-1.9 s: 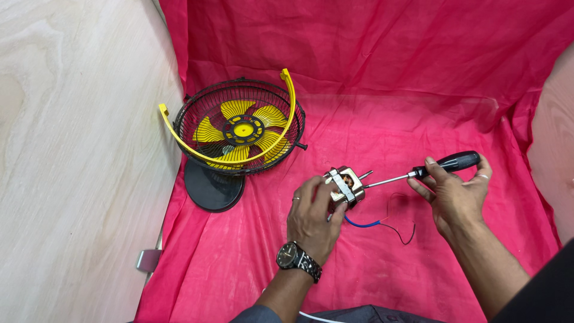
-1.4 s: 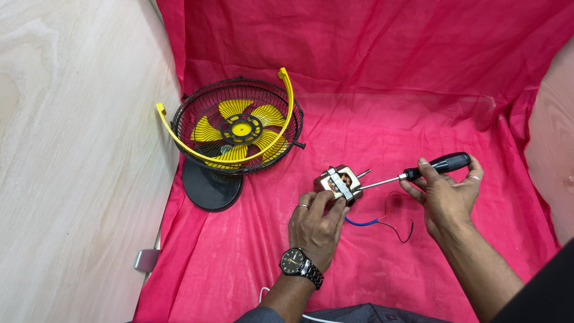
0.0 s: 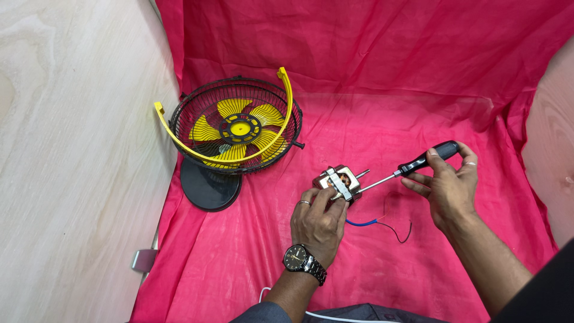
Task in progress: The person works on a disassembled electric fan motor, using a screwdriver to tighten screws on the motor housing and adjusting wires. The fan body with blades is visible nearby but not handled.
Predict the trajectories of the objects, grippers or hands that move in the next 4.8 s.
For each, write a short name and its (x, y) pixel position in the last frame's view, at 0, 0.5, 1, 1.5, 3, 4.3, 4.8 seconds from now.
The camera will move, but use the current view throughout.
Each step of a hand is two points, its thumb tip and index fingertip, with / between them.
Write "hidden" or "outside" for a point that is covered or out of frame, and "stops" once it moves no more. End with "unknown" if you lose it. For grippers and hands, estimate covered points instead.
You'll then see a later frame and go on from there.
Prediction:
black-handled screwdriver: (410, 167) (405, 165) (400, 160) (401, 159) (401, 160) (404, 162) (405, 167)
right hand: (432, 153)/(455, 143) (428, 147)/(440, 141) (417, 141)/(436, 135) (416, 139)/(439, 134) (420, 143)/(442, 133) (418, 141)/(447, 136) (417, 145)/(449, 144)

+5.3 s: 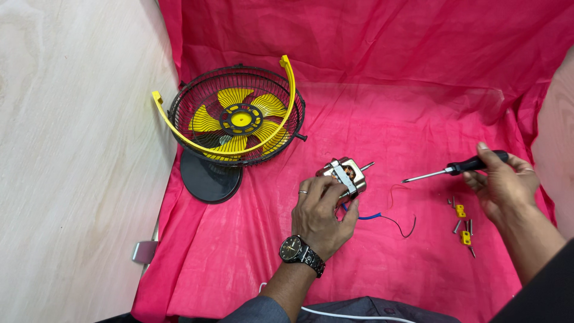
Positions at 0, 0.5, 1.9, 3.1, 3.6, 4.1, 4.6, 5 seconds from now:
metal fan motor with wires: (343, 177) (343, 180) (376, 168) (358, 178) (355, 179) (368, 178) (365, 175) (358, 170)
black-handled screwdriver: (458, 168) (502, 191) (488, 215) stops
left hand: (354, 203)/(346, 188) (346, 207)/(327, 154) (379, 215)/(359, 133) (339, 141)/(370, 160) (335, 139)/(373, 158) (352, 141)/(382, 157) (347, 142)/(374, 153) (334, 141)/(365, 153)
right hand: (483, 146)/(498, 153) (498, 159)/(523, 147) (394, 207)/(386, 147) (377, 181)/(380, 156) (370, 204)/(369, 150) (376, 217)/(367, 151) (367, 210)/(378, 152) (363, 203)/(369, 148)

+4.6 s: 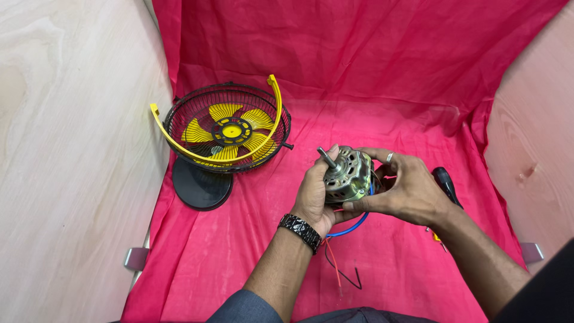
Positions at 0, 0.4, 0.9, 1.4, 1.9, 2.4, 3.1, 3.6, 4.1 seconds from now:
metal fan motor with wires: (348, 176) (342, 172) (350, 171) (361, 171) (363, 176) (346, 175) (343, 163) (357, 161) (383, 139)
left hand: (332, 147)/(356, 157) (321, 146)/(348, 157) (329, 147)/(355, 158) (338, 154)/(363, 158) (379, 182)/(373, 168) (352, 165)/(347, 162) (357, 153)/(357, 153) (375, 183)/(339, 140) (337, 151)/(340, 124)
right hand: (350, 207)/(359, 157) (346, 201)/(352, 153) (354, 193)/(360, 160) (366, 188)/(373, 163) (381, 183)/(379, 168) (368, 176)/(378, 138) (400, 149)/(377, 146) (350, 199)/(348, 155) (385, 168)/(368, 146)

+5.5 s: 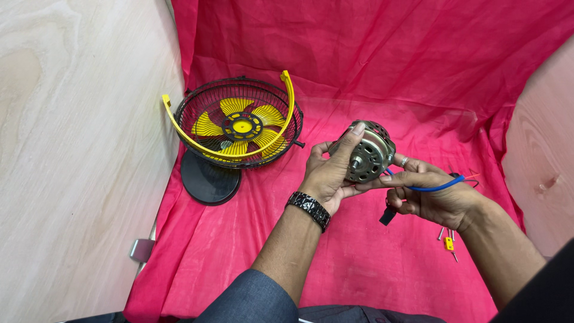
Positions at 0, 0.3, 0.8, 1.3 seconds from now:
metal fan motor with wires: (367, 152) (369, 153) (359, 155) (350, 171)
left hand: (356, 128)/(341, 143) (350, 121)/(347, 140) (374, 149)/(367, 146) (357, 176)/(336, 154)
right hand: (386, 178)/(375, 162) (382, 182)/(371, 154) (379, 179)/(377, 134) (379, 191)/(373, 165)

